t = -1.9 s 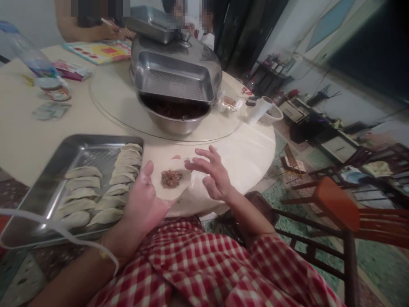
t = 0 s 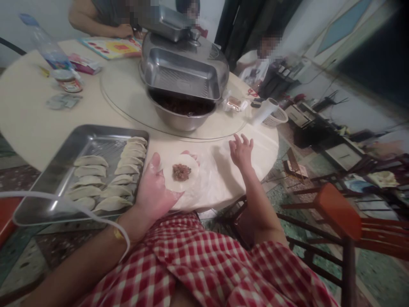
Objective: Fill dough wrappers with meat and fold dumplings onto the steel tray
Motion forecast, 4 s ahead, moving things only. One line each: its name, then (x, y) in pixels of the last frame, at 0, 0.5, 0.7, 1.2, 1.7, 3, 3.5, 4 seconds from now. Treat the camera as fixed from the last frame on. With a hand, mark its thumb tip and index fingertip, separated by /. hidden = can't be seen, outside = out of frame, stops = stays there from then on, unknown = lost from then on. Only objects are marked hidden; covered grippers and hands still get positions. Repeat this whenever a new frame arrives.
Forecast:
dumpling wrapper with meat filling: (181, 173) (183, 176) (186, 179) (189, 186) (180, 171) hidden hidden (187, 176)
left hand: (161, 154)/(186, 149) (165, 156)/(190, 154) (167, 158)/(193, 158) (171, 159)/(198, 167) (160, 158)/(186, 158) unknown
right hand: (231, 141)/(234, 135) (237, 140)/(232, 133) (220, 172)/(199, 159) (195, 180)/(176, 177) (173, 219)/(165, 191) (246, 133)/(237, 134) (285, 164)/(276, 164) (204, 176)/(194, 163)

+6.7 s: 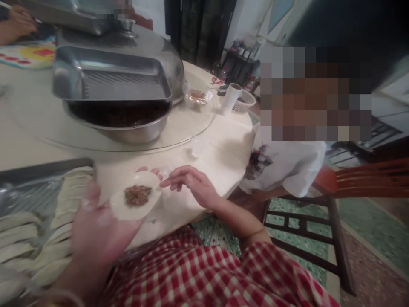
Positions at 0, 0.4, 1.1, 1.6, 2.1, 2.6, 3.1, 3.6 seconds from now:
dumpling wrapper with meat filling: (137, 195) (138, 198) (140, 195) (145, 196) (141, 188) (143, 188) (144, 187) (100, 189)
left hand: (99, 182)/(136, 168) (104, 180)/(142, 173) (103, 182)/(140, 168) (112, 182)/(149, 171) (105, 183)/(136, 168) (103, 180)/(139, 166) (105, 178)/(141, 167) (28, 192)/(92, 170)
right hand: (184, 179)/(168, 180) (184, 175)/(176, 171) (170, 207)/(161, 203) (176, 187)/(170, 180) (156, 211)/(151, 204) (164, 194)/(153, 194) (165, 191)/(158, 189) (161, 192)/(161, 191)

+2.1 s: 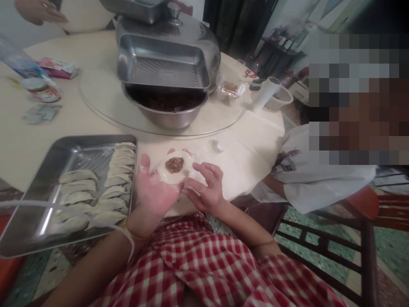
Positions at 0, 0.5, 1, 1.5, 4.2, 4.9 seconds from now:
dumpling wrapper with meat filling: (174, 166) (177, 167) (178, 166) (145, 160) (139, 169) (119, 177)
plain round dough wrapper: hidden hidden hidden (175, 175) hidden (165, 177)
left hand: (148, 156)/(173, 148) (148, 153)/(176, 147) (150, 152)/(177, 148) (102, 152)/(141, 143) (86, 160)/(128, 148) (68, 171)/(109, 153)
right hand: (185, 189)/(182, 182) (194, 176)/(186, 173) (195, 173)/(190, 170) (189, 174)/(188, 173) (171, 185)/(171, 183) (171, 186)/(174, 184)

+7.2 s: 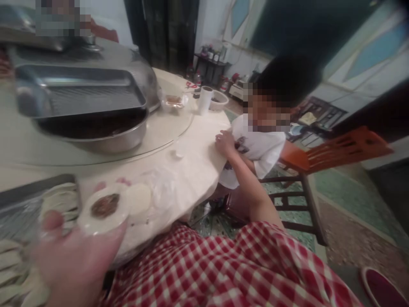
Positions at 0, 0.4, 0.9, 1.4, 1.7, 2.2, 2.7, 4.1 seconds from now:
dumpling wrapper with meat filling: hidden (117, 205) (115, 209) (122, 206) (120, 206) (122, 214) (123, 213) (124, 216)
right hand: (215, 137)/(215, 137) (154, 207)/(144, 203) (142, 207)/(131, 201) (140, 217)/(132, 221) (141, 216)/(131, 221) (141, 219)/(137, 220) (139, 225)/(128, 231) (136, 226)/(137, 223)

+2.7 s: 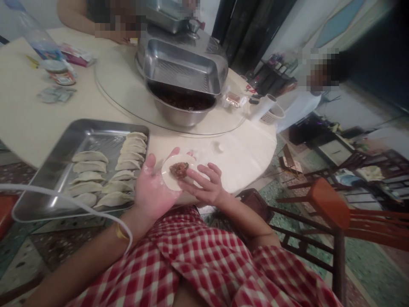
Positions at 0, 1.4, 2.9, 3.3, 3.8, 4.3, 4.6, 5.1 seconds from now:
dumpling wrapper with meat filling: (179, 171) (179, 174) (179, 173) (179, 173) (179, 170) (176, 170) (175, 173) (169, 174)
left hand: (157, 152)/(178, 148) (180, 167)/(180, 152) (187, 166)/(186, 167) (186, 166)/(186, 167) (181, 168)/(178, 157) (172, 173)/(170, 172) (168, 175)/(171, 176) (164, 172)/(166, 174)
right hand: (185, 187)/(179, 186) (184, 187)/(185, 184) (188, 173)/(186, 169) (181, 172)/(177, 162) (183, 173)/(177, 170) (183, 169)/(178, 171) (179, 172)/(173, 170) (171, 175)/(166, 175)

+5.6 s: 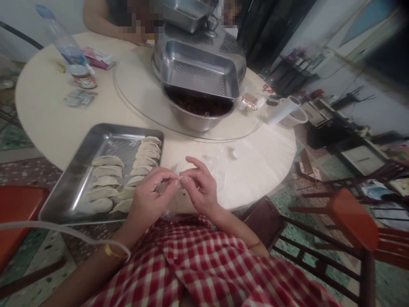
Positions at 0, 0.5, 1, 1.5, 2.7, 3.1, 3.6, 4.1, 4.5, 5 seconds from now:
dumpling wrapper with meat filling: (179, 181) (176, 182) (172, 186) (174, 185) (174, 184) (174, 183) (173, 183) (173, 187) (173, 185) (173, 182)
left hand: (176, 181)/(177, 181) (168, 183)/(168, 182) (166, 186)/(170, 188) (170, 188)/(170, 184) (164, 188)/(168, 183) (164, 183)/(166, 185) (166, 183)/(167, 186) (167, 185)/(169, 182) (165, 185)/(170, 187) (167, 182)/(168, 181)
right hand: (183, 180)/(179, 181) (183, 179)/(179, 179) (173, 188)/(171, 187) (176, 186)/(174, 182) (177, 187)/(176, 183) (179, 185)/(177, 182) (177, 186)/(174, 183) (173, 190)/(171, 186) (175, 186)/(175, 183) (177, 184)/(173, 177)

